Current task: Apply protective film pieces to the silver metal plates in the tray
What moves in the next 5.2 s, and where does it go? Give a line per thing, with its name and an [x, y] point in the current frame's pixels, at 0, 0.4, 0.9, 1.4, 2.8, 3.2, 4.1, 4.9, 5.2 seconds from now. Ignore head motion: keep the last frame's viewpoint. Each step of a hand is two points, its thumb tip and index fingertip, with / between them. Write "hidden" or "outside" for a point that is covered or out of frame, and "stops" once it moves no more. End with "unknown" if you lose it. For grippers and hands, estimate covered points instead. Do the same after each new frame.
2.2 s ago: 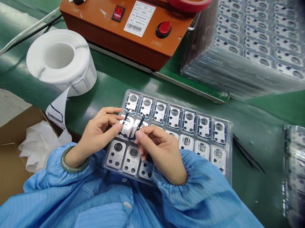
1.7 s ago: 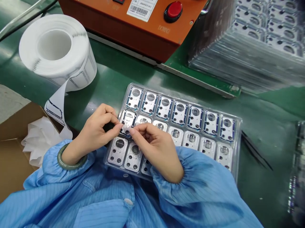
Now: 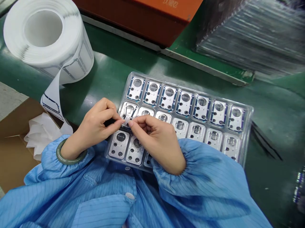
silver metal plate: [128, 114] [128, 114] [128, 114] [128, 114] [143, 108] [143, 111] [134, 119] [126, 123] [124, 125]
U-shaped dark blue film piece: [128, 117] [128, 118] [128, 118] [128, 117] [141, 114] [143, 115] [134, 122] [126, 127] [123, 128]
left hand: [121, 120]/[119, 121] [121, 121]/[121, 122] [121, 121]/[120, 122] [121, 119]/[120, 121] [123, 125]/[128, 116] [133, 122]/[139, 116] [125, 119]/[126, 119] [116, 116]/[121, 112] [109, 120]/[120, 117]
right hand: [131, 122]/[130, 128] [134, 125]/[130, 127] [134, 126]/[131, 128] [134, 125]/[133, 127] [147, 126]/[151, 127] [147, 127]/[150, 129] [141, 131]/[142, 133] [134, 135]/[135, 139] [133, 136]/[134, 140]

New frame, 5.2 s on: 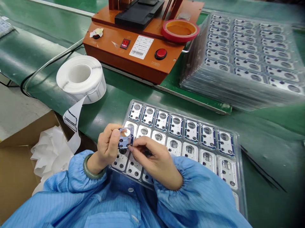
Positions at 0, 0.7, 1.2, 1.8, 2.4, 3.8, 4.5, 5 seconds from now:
silver metal plate: [125, 137] [125, 137] [125, 136] [126, 137] [131, 146] stops
U-shaped dark blue film piece: [125, 140] [124, 139] [124, 139] [125, 139] [130, 148] [130, 146] [133, 145] [132, 147]
left hand: [115, 132]/[123, 131] [118, 127]/[124, 129] [117, 126]/[123, 128] [119, 126]/[124, 130] [128, 133]/[130, 139] [125, 131]/[131, 131] [128, 134]/[127, 138] [125, 137]/[126, 140]
right hand: [132, 147]/[133, 150] [136, 148]/[131, 148] [137, 143]/[135, 141] [131, 142]/[131, 145] [137, 137]/[138, 147] [132, 141]/[141, 150] [135, 140]/[139, 145] [134, 141]/[137, 145]

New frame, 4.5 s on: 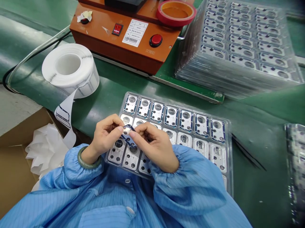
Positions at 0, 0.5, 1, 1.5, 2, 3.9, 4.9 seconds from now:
silver metal plate: [129, 136] [128, 138] [128, 137] [130, 125] [128, 124] stops
U-shaped dark blue film piece: [130, 137] [129, 139] [129, 139] [131, 127] [130, 126] [128, 124] hidden
left hand: [123, 127]/[122, 131] [120, 131]/[121, 134] [120, 134]/[122, 133] [118, 119]/[120, 117] [117, 118]/[118, 116] [81, 130]/[60, 125] [129, 139]/[128, 131]
right hand: [131, 132]/[135, 137] [130, 134]/[133, 138] [130, 132]/[134, 136] [140, 124]/[140, 133] [138, 133]/[136, 133] unknown

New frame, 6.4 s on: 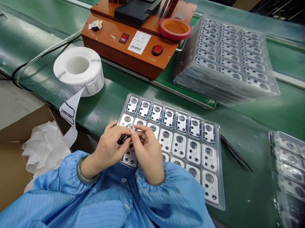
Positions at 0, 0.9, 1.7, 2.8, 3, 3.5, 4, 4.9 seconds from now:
silver metal plate: [129, 137] [123, 150] [122, 151] [126, 119] stops
U-shaped dark blue film piece: hidden [121, 154] [120, 155] [126, 121] stops
small dark blue film piece: [128, 136] [126, 141] [124, 143] [128, 112] stops
U-shaped dark blue film piece: [67, 115] [67, 115] [67, 115] [67, 115] [67, 115] [60, 114] [58, 114] [54, 111]
white backing strip of film roll: [70, 110] [70, 110] [70, 110] [70, 110] [72, 111] [67, 109] [66, 109] [63, 106]
left hand: [128, 139]/[132, 136] [121, 136]/[119, 143] [120, 139]/[116, 144] [72, 128]/[60, 123] [81, 128]/[63, 120] [62, 122]/[48, 113] [58, 118]/[57, 115] [55, 117]/[53, 115]
right hand: [132, 130]/[133, 127] [129, 146]/[129, 137] [128, 149]/[126, 140] [123, 133]/[121, 128] [109, 139]/[105, 134] [94, 144]/[90, 141] [110, 143]/[105, 141] [122, 152]/[117, 149]

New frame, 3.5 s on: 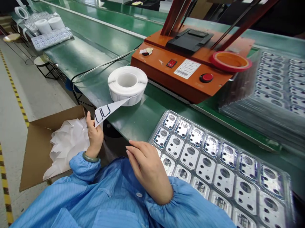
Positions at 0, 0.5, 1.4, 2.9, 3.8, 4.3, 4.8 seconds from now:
U-shaped dark blue film piece: [99, 117] [99, 116] [100, 114] [171, 158] [191, 163] [196, 165] [199, 164]
white backing strip of film roll: [103, 113] [104, 113] [105, 111] [110, 114] stops
left hand: [97, 123]/[88, 113] [96, 120]/[95, 116] [97, 119]/[95, 116] [148, 148]/[148, 142] [166, 153]/[161, 147] [167, 150]/[163, 140] [171, 157]/[168, 158]
right hand: [130, 152]/[126, 149] [148, 157]/[143, 153] [158, 170]/[154, 165] [182, 171]/[178, 164] [188, 171]/[185, 176] [190, 173]/[190, 177] [189, 172]/[189, 179]

